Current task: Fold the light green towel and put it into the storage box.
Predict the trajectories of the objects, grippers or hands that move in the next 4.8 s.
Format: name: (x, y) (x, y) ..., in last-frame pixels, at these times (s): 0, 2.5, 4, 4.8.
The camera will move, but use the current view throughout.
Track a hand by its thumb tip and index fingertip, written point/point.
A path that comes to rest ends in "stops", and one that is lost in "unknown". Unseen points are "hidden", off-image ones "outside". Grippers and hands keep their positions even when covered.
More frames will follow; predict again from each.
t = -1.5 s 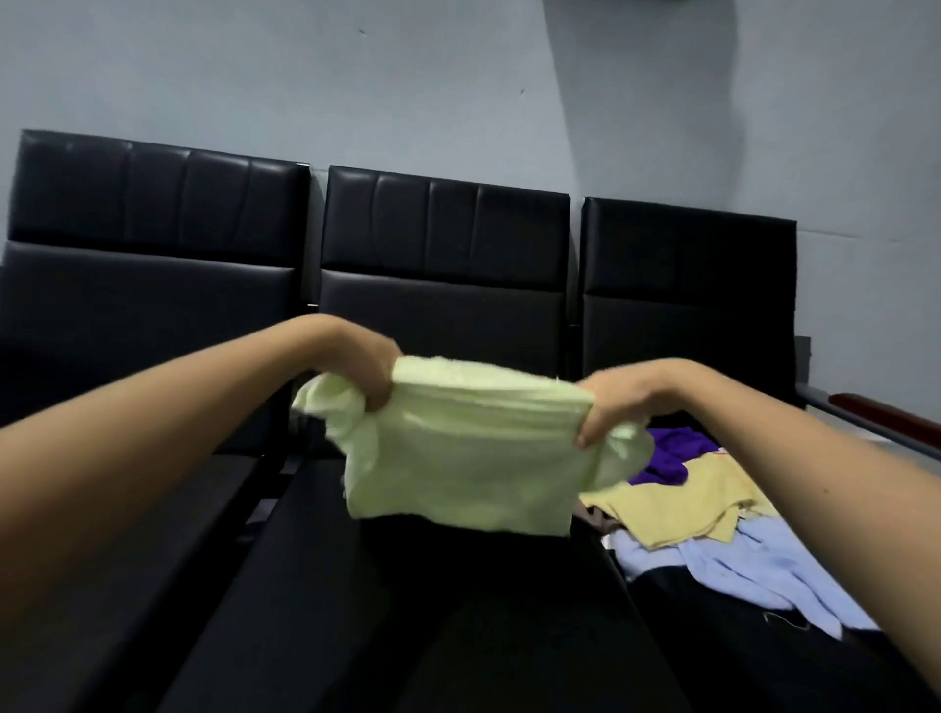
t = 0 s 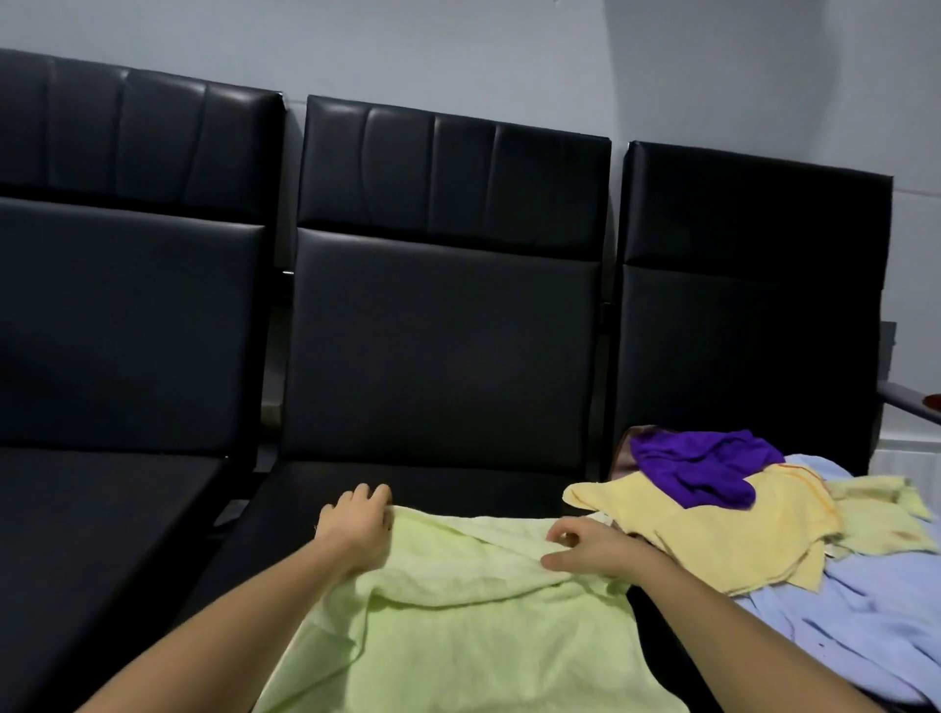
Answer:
light green towel: (478, 617) (453, 423) (446, 589) (438, 684)
left hand: (387, 501)/(387, 501) (344, 299)/(351, 303) (349, 487)/(365, 440) (423, 569)/(409, 567)
right hand: (545, 550)/(551, 546) (609, 337)/(600, 326) (582, 523)/(582, 496) (542, 576)/(535, 582)

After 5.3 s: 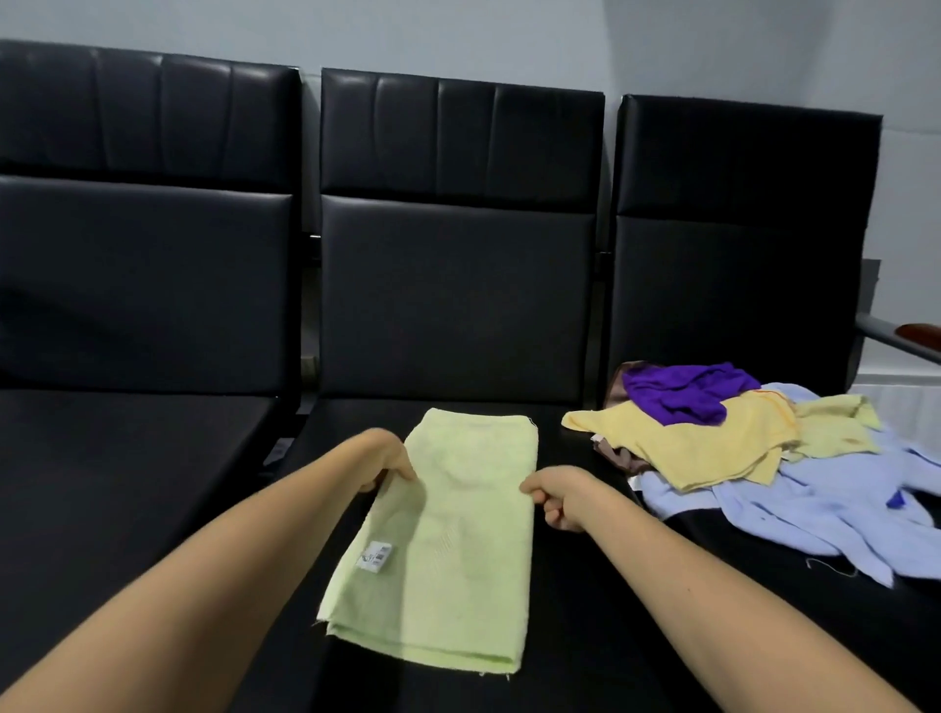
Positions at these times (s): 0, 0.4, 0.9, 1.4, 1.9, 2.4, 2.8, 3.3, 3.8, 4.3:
light green towel: (448, 537) (471, 406) (481, 385) (478, 506) (495, 497) (764, 559) outside outside outside outside
left hand: (412, 479)/(390, 476) (424, 352)/(419, 349) (414, 406)/(425, 402) (431, 470)/(413, 470) (471, 464)/(455, 460) (721, 507)/(725, 489) outside outside outside outside
right hand: (525, 498)/(534, 493) (541, 356)/(539, 352) (553, 429)/(547, 423) (528, 482)/(540, 491) (533, 474)/(532, 471) (798, 528)/(788, 501) outside outside outside outside

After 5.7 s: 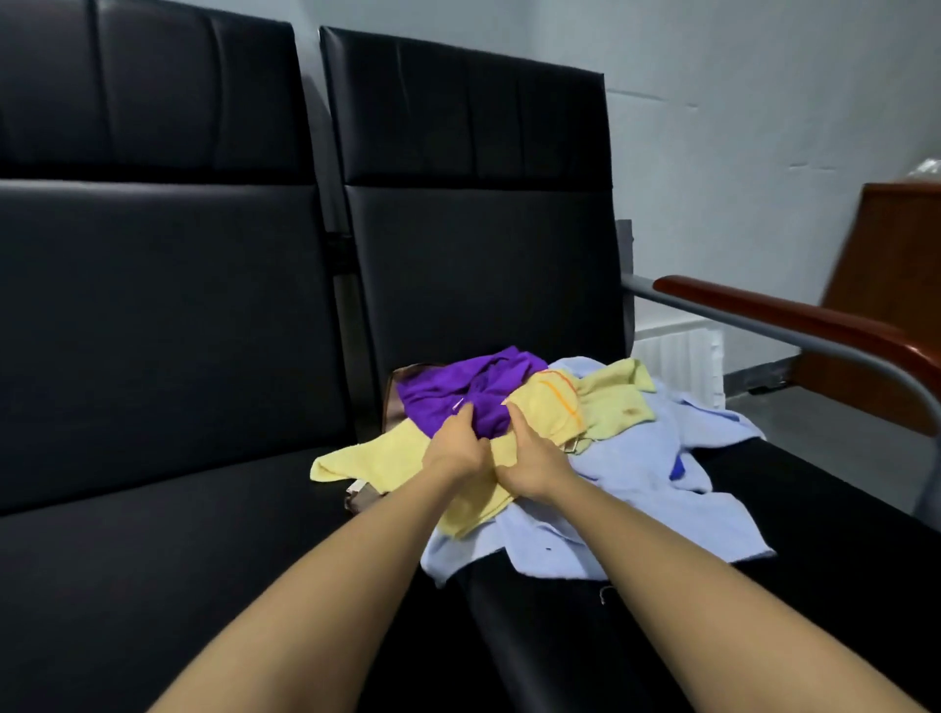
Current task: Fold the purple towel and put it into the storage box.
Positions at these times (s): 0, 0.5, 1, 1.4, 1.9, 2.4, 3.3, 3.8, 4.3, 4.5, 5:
purple towel: (468, 388) (486, 377) (244, 577) outside outside outside outside outside (13, 706) (24, 708) outside
left hand: (484, 438)/(476, 409) (500, 334)/(491, 323) (131, 440)/(129, 424) outside outside outside outside outside outside outside outside
right hand: (497, 461)/(508, 394) (484, 358)/(486, 341) (210, 405)/(247, 377) outside/(33, 603) outside (156, 463)/(112, 419) (169, 488)/(145, 514) (226, 653)/(190, 657) (244, 539)/(241, 546) (236, 500)/(246, 537) (213, 625)/(232, 648)

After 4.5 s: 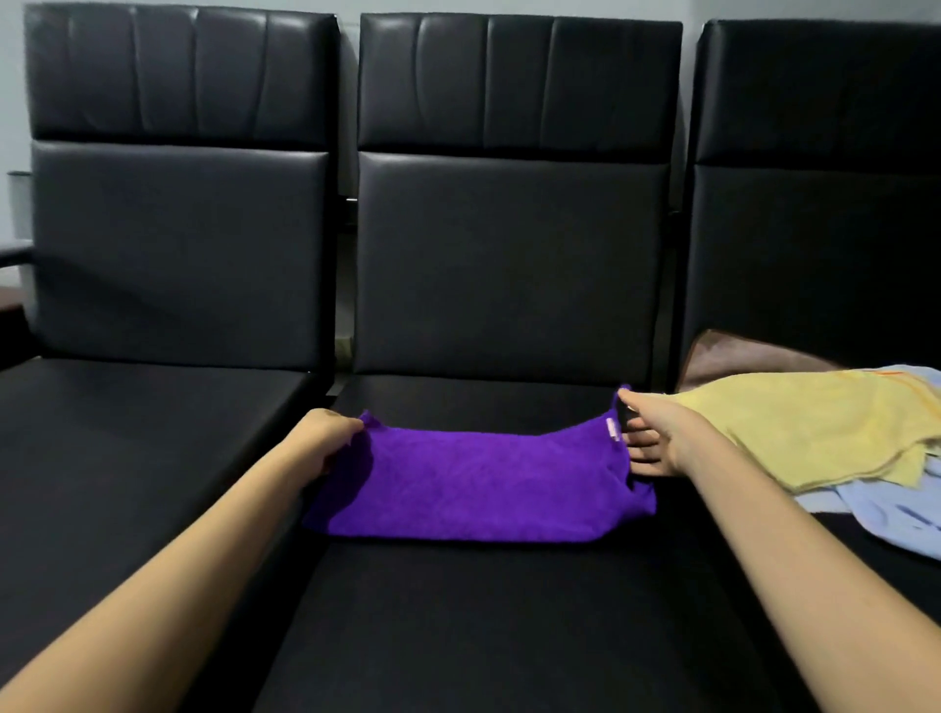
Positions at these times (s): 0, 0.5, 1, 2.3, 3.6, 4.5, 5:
purple towel: (482, 482) (477, 483) (506, 487) (470, 510) (479, 468) (531, 518) (928, 656)
left hand: (362, 428)/(356, 438) (349, 469)/(331, 481) (334, 495)/(318, 485) (438, 493)/(461, 476) (434, 438)/(421, 436) (495, 471)/(499, 484) (811, 544)/(849, 561)
right hand: (612, 398)/(613, 427) (611, 472)/(630, 491) (686, 487)/(668, 473) (587, 500)/(552, 459) (521, 451)/(533, 438) (571, 473)/(581, 437) (923, 577)/(939, 535)

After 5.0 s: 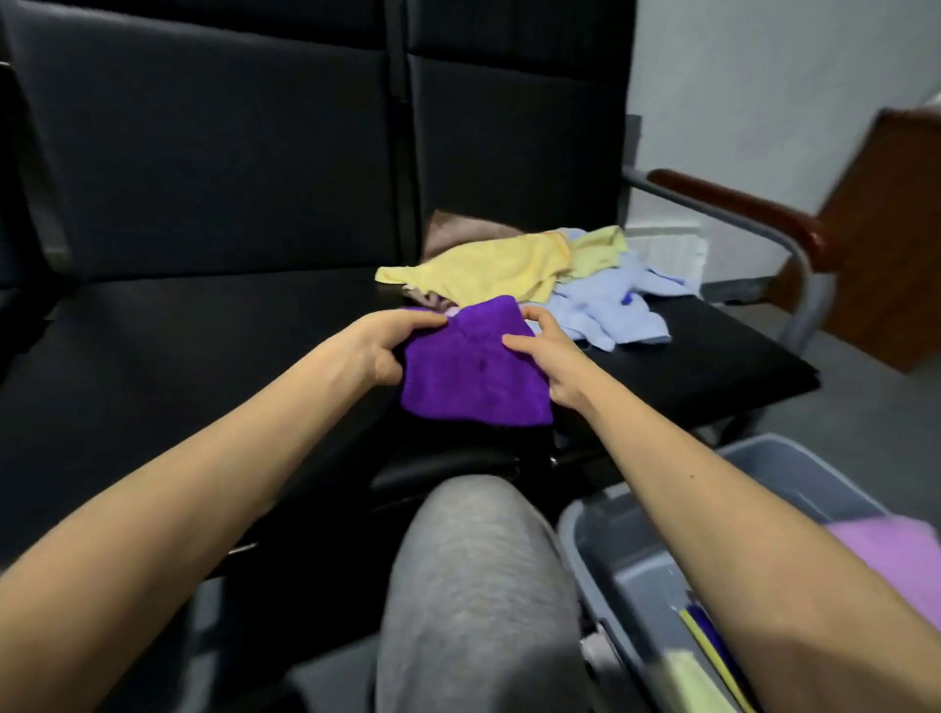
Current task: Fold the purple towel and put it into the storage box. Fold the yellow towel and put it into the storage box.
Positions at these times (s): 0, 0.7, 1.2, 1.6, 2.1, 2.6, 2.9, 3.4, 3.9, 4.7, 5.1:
purple towel: (475, 368) (730, 623) outside outside hidden hidden hidden hidden hidden hidden hidden
yellow towel with orange stripes: (493, 269) (493, 269) (493, 269) (493, 269) (493, 269) (493, 269) (490, 265) (520, 260) (432, 271) (267, 292) (194, 289)
left hand: (443, 332)/(453, 333) (686, 614)/(691, 608) (707, 647)/(691, 645) (686, 524)/(711, 525) (620, 350)/(635, 353) (510, 290)/(506, 284) (516, 287)/(508, 273) (566, 214)/(567, 219) unknown
right hand: (503, 339)/(512, 315) (746, 610)/(740, 577) (733, 644)/(739, 655) (685, 520)/(692, 532) (609, 332)/(632, 352) (540, 298)/(532, 290) (546, 295)/(544, 280) (548, 253)/(558, 241) unknown

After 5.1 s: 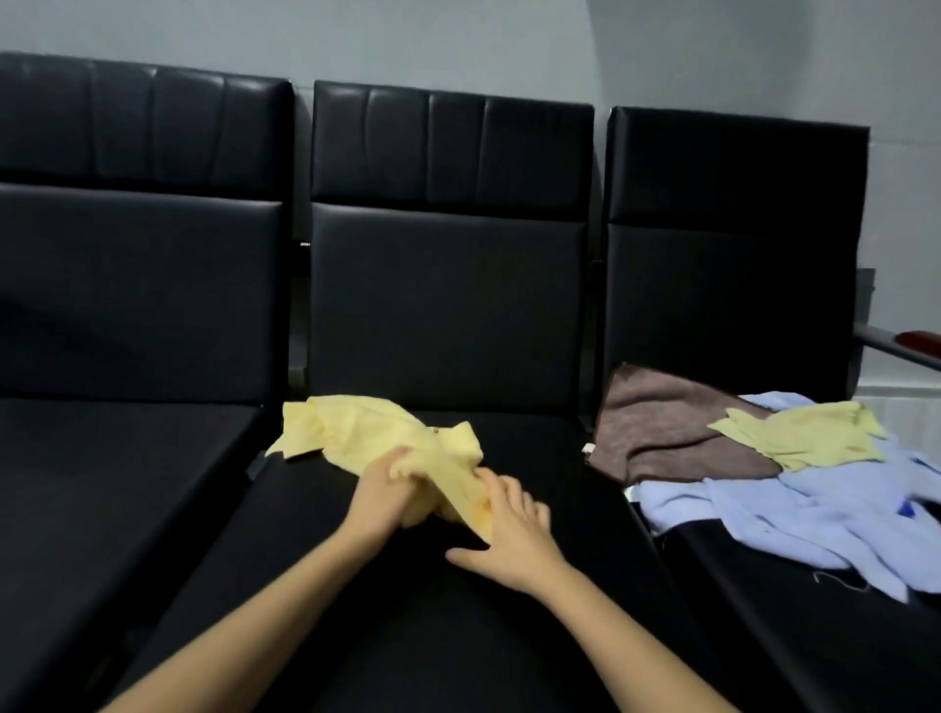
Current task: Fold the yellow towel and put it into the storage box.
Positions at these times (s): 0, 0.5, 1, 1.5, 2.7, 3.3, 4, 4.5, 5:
yellow towel with orange stripes: (394, 445) (382, 473) (380, 488) (404, 512) (378, 493) (417, 448) (468, 483) (473, 457) (487, 291)
left hand: (431, 466)/(441, 457) (447, 533)/(438, 426) (355, 439)/(371, 439) (416, 494)/(415, 373) (404, 517)/(398, 481) (384, 423)/(387, 424) (360, 425)/(375, 412) (400, 399)/(407, 404) (352, 217)/(370, 198)
right hand: (457, 539)/(475, 483) (453, 464)/(444, 431) (430, 498)/(432, 506) (399, 421)/(405, 425) (482, 432)/(454, 417) (519, 432)/(509, 418) (540, 439)/(537, 402) (549, 334)/(543, 331) (583, 236)/(567, 235)

